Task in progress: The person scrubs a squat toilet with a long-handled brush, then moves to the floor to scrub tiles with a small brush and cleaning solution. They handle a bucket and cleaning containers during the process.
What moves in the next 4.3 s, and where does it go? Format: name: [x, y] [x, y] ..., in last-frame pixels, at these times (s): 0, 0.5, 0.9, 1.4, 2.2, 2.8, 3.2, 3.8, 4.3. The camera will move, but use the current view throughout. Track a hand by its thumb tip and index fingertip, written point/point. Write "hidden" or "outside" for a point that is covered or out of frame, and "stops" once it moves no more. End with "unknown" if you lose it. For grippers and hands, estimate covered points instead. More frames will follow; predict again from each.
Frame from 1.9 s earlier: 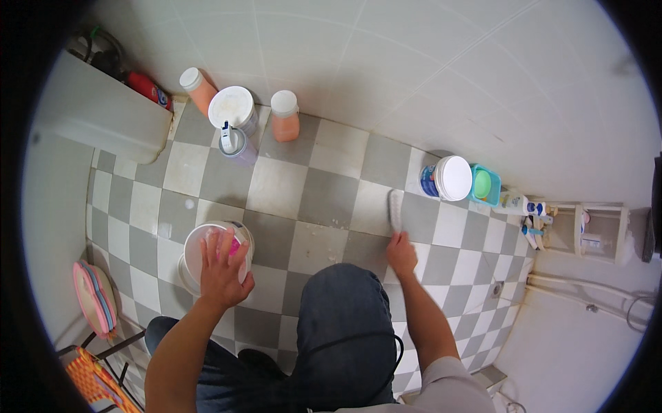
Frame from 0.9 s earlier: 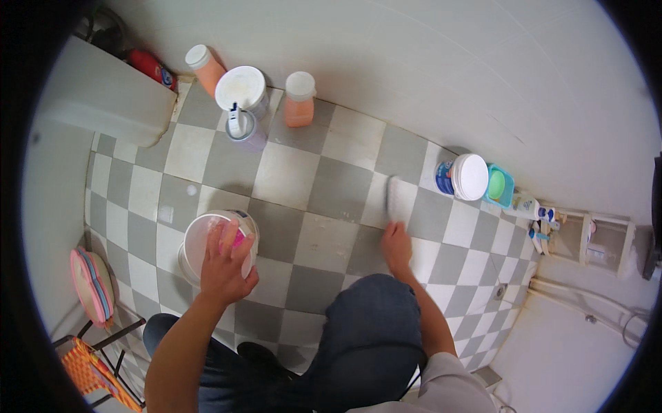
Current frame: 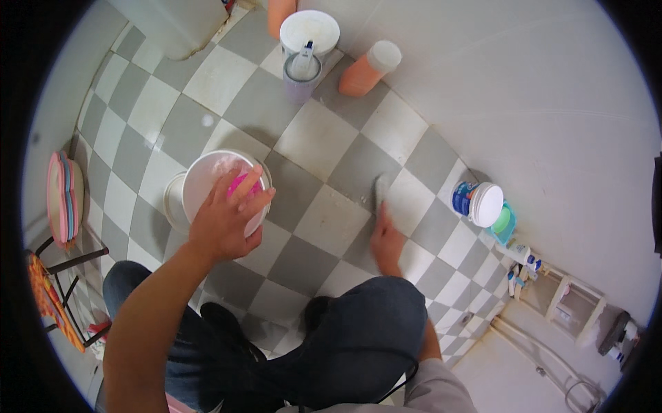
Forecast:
white scrub brush: [382, 196] [387, 182] [374, 187] [357, 220] [386, 157] [411, 156] [399, 142] [456, 178] [460, 180]
right hand: [380, 221]/[384, 202] [389, 202]/[393, 187] [373, 214]/[377, 194] [362, 243]/[362, 225] [383, 186]/[389, 164] [406, 177]/[412, 162] [399, 166]/[403, 148] [444, 185]/[455, 181] [446, 187]/[456, 179]

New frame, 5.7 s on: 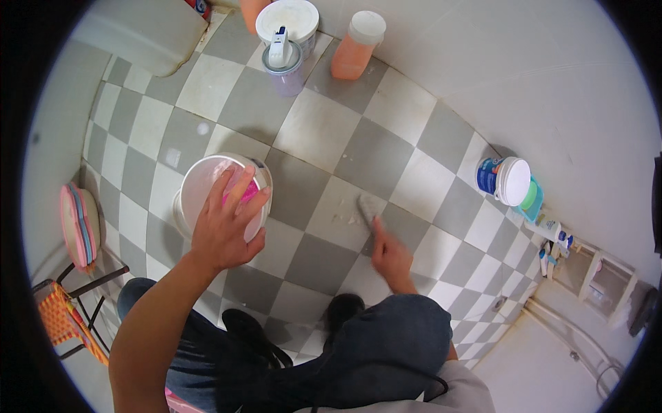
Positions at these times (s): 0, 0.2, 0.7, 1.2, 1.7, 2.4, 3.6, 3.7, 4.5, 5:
white scrub brush: [369, 213] [376, 205] [352, 217] [331, 215] [341, 196] [336, 254] [347, 219] [333, 230] [365, 110] [398, 110]
white bucket with powder and pink scoop: [225, 195] [227, 196] [221, 197] [169, 205] stops
left hand: [257, 228]/[268, 193] [258, 227]/[271, 191] [249, 230]/[263, 194] [189, 225]/[180, 188] [190, 223]/[182, 186] stops
right hand: [379, 236]/[378, 217] [379, 234]/[377, 214] [369, 236]/[361, 217] [348, 240]/[335, 218] [357, 216]/[349, 196] [365, 267]/[347, 253] [360, 239]/[352, 222] [354, 251]/[339, 234] [375, 143]/[367, 118] [404, 131]/[402, 113]

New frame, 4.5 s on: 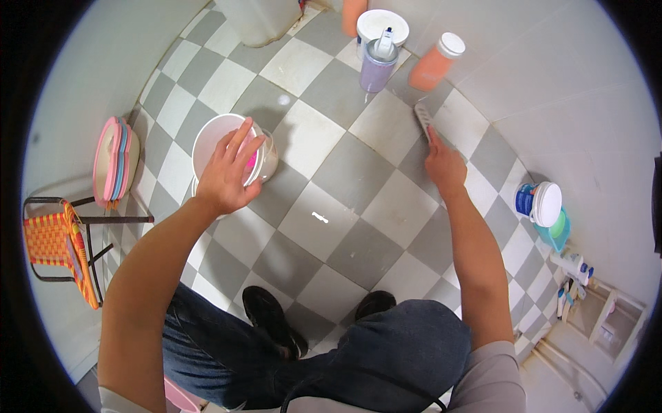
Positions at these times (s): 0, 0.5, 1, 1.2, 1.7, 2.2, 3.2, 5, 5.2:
white scrub brush: [425, 122] [453, 128] [397, 164] [378, 135] [353, 128] [335, 133] [375, 221] [374, 235] [370, 208]
left hand: [254, 179]/[262, 139] [252, 181]/[261, 138] [254, 181]/[264, 141] [255, 179]/[265, 138] [254, 185]/[263, 141] [259, 188]/[269, 147] [258, 184]/[265, 143] [72, 320]/[78, 301] [71, 333]/[73, 310]
right hand: [430, 152]/[426, 130] [456, 147]/[455, 132] [415, 190]/[405, 168] [393, 160]/[384, 141] [371, 152]/[360, 132] [366, 155]/[343, 135] [398, 233]/[374, 217] [392, 255]/[377, 237] [387, 231]/[376, 209]

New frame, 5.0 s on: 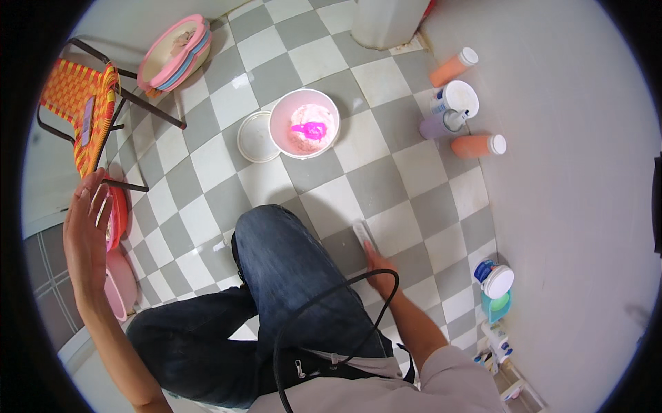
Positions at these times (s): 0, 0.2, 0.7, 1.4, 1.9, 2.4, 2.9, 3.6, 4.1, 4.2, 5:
white scrub brush: [364, 237] [372, 216] [376, 207] [397, 175] [406, 153] [444, 165] [454, 174] [445, 200] [430, 207] [433, 230] [412, 228]
left hand: [81, 189]/[94, 171] [72, 203]/[82, 178] [72, 215]/[79, 184] [75, 193]/[84, 159] [81, 200]/[90, 173] [97, 199]/[107, 171] [96, 196]/[108, 162] [158, 130]/[179, 94] outside outside [226, 9]/[244, 6]
right hand: [370, 259]/[366, 240] [375, 239]/[376, 219] [388, 232]/[380, 213] [389, 202]/[398, 179] [397, 180]/[407, 157] [427, 183]/[440, 167] [436, 190]/[450, 173] [435, 218]/[447, 203] [419, 229]/[431, 210] [421, 248]/[433, 233] [398, 239]/[411, 232]

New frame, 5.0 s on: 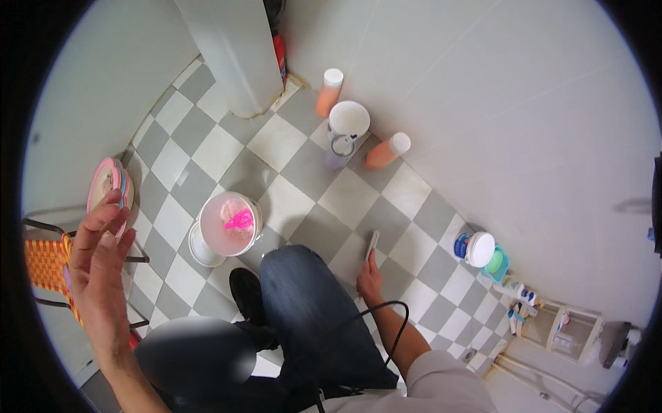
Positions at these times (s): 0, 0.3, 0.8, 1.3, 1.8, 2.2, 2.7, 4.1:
white scrub brush: [372, 247] [386, 209] [369, 194] [355, 190] [369, 192] [361, 184] [407, 206] [446, 218]
left hand: [106, 231]/[114, 209] [109, 223]/[119, 194] [119, 231]/[125, 205] [121, 236]/[124, 213] [112, 239]/[115, 218] [124, 237]/[127, 215] [104, 241]/[110, 222] [145, 200]/[151, 180]
right hand: [365, 263]/[374, 250] [369, 226]/[385, 210] [351, 219]/[365, 199] [344, 214]/[357, 193] [362, 221]/[367, 195] [357, 210]/[360, 188] [401, 235]/[409, 213] [428, 233]/[440, 220]

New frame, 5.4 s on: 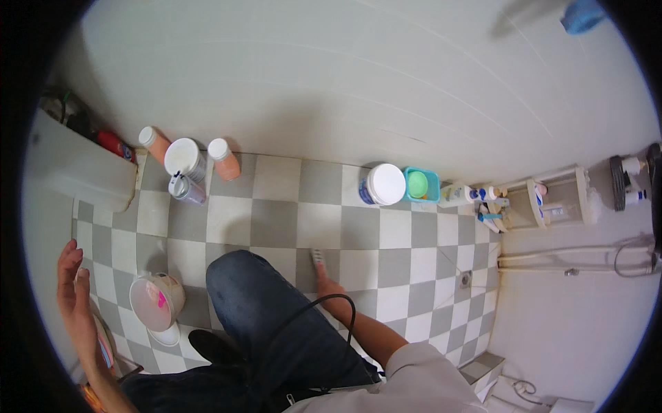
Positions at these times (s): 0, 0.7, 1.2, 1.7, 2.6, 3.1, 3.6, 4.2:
white scrub brush: [319, 262] [326, 275] [326, 275] [326, 275] [326, 275] [326, 275] hidden hidden
white lidded tub with blue label: [383, 186] [382, 184] [380, 182] [380, 184] [357, 233] [361, 236] [367, 232] [360, 239]
left hand: [81, 271]/[80, 254] [90, 252]/[91, 238] [85, 276]/[84, 262] [85, 288]/[83, 269] [86, 255]/[84, 237] unknown
right hand: [320, 286]/[321, 264] [371, 190]/[411, 179] [367, 173]/[391, 161] [366, 184]/[384, 163] [358, 212]/[369, 205] [365, 213]/[372, 211] [360, 208]/[377, 205] [369, 247]/[383, 209]

